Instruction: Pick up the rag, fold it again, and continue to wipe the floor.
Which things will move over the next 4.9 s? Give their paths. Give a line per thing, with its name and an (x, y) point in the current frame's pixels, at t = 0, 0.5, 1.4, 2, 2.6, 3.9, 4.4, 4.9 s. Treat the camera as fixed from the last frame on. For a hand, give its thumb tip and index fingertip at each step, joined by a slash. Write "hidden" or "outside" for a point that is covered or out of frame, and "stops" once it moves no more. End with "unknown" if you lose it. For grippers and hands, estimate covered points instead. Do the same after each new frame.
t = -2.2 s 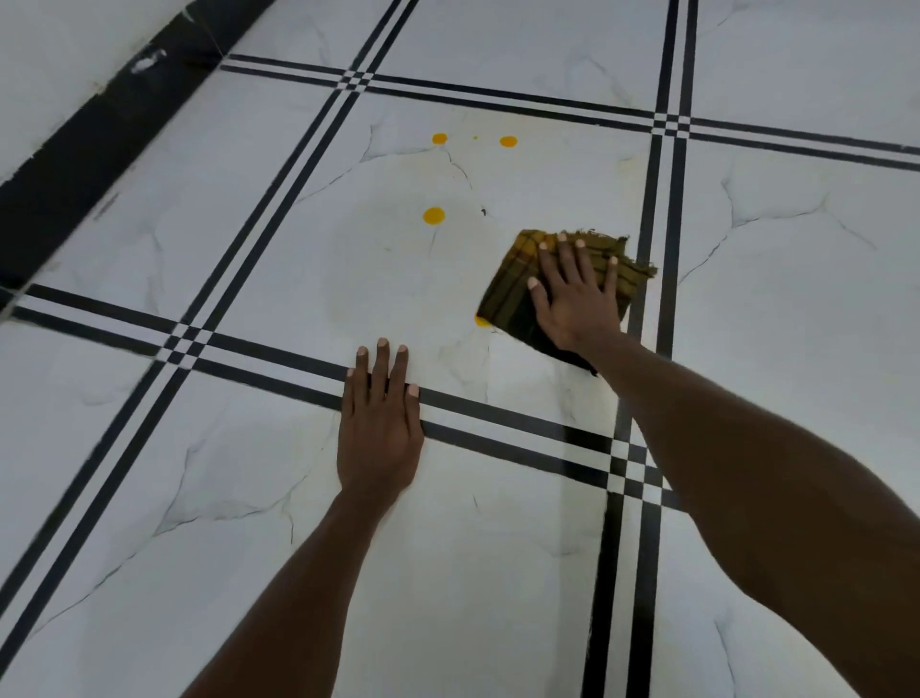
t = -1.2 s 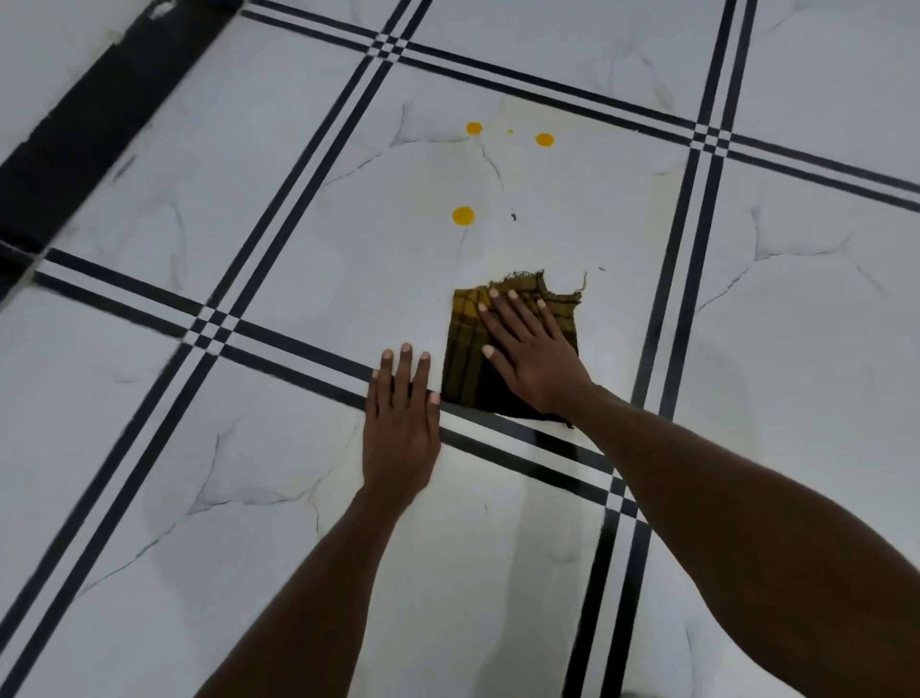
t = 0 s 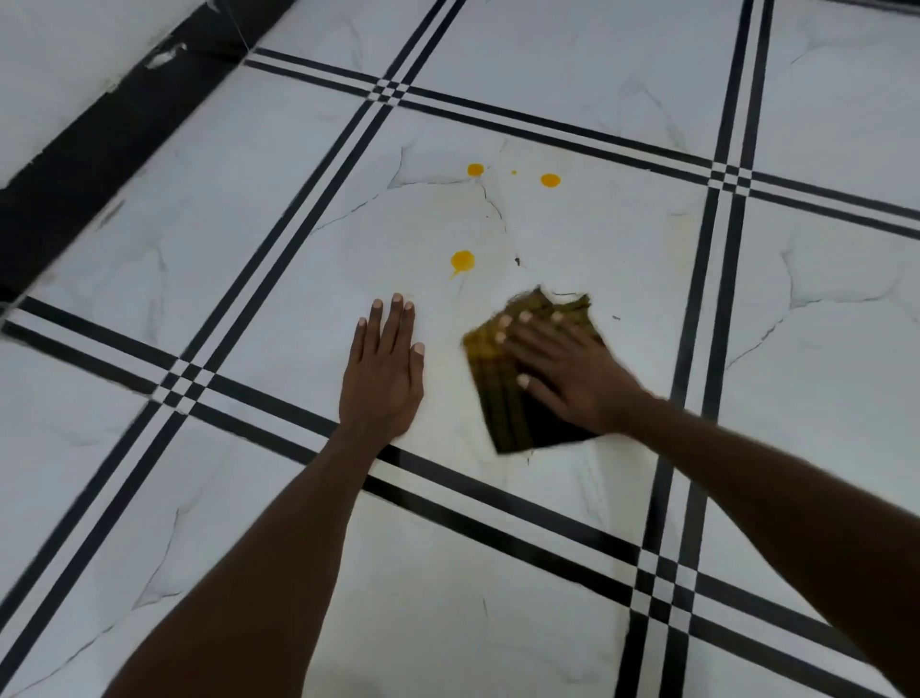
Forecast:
yellow and black plaid rag: (535, 371) (525, 380) (477, 252) (507, 322) (515, 259) (490, 174) (498, 182) (593, 244)
left hand: (415, 346)/(405, 304) (415, 346)/(405, 305) (412, 346)/(392, 304) (411, 346)/(395, 305) (410, 285)/(400, 266) (421, 241)/(410, 206) (415, 236)/(408, 205) (416, 240)/(403, 211)
right hand: (522, 375)/(506, 330) (519, 387)/(495, 343) (454, 246)/(458, 222) (489, 319)/(476, 283) (500, 251)/(498, 217) (467, 166)/(468, 152) (473, 173)/(478, 157) (579, 245)/(569, 212)

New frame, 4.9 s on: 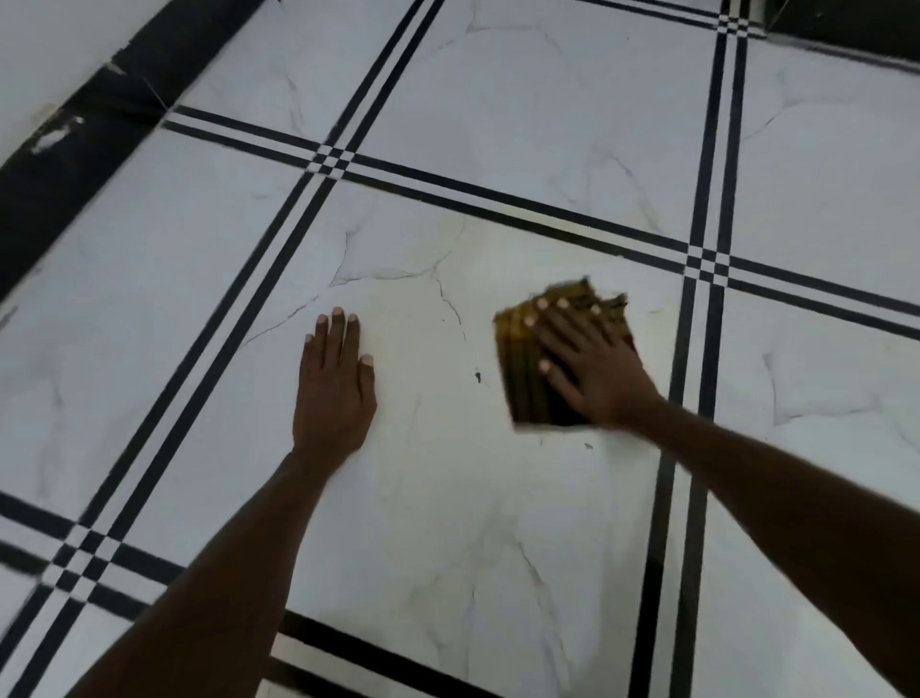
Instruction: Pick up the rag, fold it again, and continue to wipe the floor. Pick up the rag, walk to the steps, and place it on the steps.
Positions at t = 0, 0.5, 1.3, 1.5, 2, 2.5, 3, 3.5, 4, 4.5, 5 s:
yellow and black plaid rag: (561, 357) (514, 414) (503, 325) (466, 396) (475, 357) (483, 359) (483, 298) (506, 183) hidden hidden hidden
left hand: (360, 358)/(346, 319) (360, 358)/(345, 320) (363, 360)/(346, 321) (364, 359)/(348, 320) (367, 354)/(349, 321) (450, 315)/(424, 306) (427, 244)/(420, 246) (467, 21)/(457, 92) unknown
right hand: (544, 361)/(534, 318) (502, 422)/(482, 378) (472, 321)/(480, 285) (446, 404)/(438, 356) (472, 346)/(469, 310) (500, 327)/(509, 300) (507, 278)/(511, 265) (501, 115)/(482, 82) unknown

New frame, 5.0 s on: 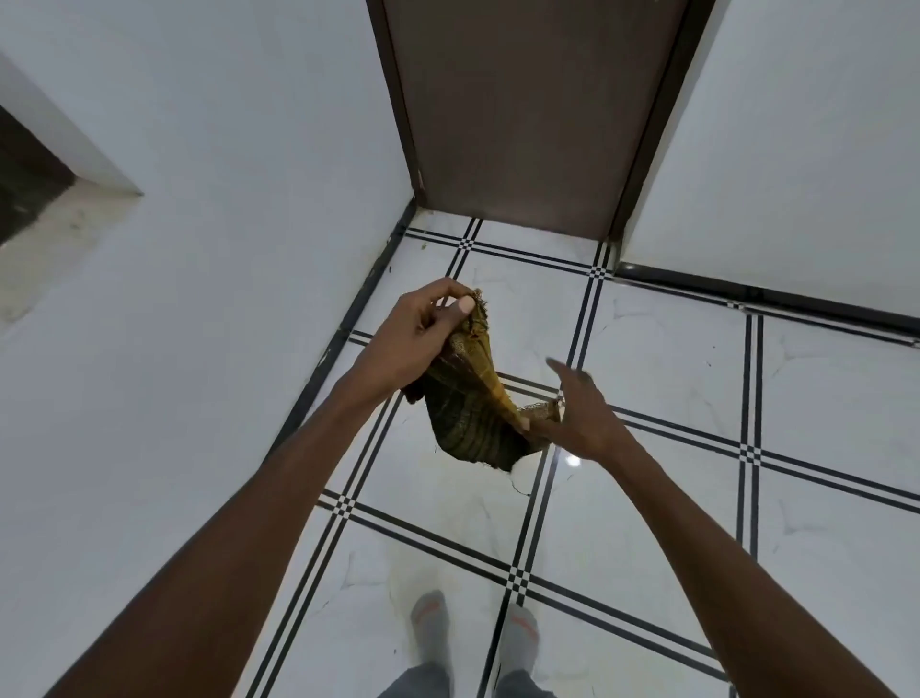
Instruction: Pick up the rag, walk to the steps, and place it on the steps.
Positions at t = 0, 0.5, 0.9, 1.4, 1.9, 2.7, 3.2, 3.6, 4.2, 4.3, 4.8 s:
yellow and black plaid rag: (471, 396) (444, 367) (472, 429) (438, 447) (440, 462) (478, 488) (479, 594) outside hidden hidden hidden
left hand: (470, 295)/(477, 303) (413, 254)/(423, 254) (412, 410)/(445, 428) (387, 410)/(407, 428) (385, 404)/(396, 401) (416, 460)/(409, 445) (368, 507)/(388, 523) outside unknown
right hand: (519, 423)/(539, 367) (470, 361)/(456, 358) (486, 384)/(468, 387) (459, 388)/(444, 387) (464, 421)/(461, 418) (529, 458)/(534, 445) (508, 540)/(522, 478) outside unknown

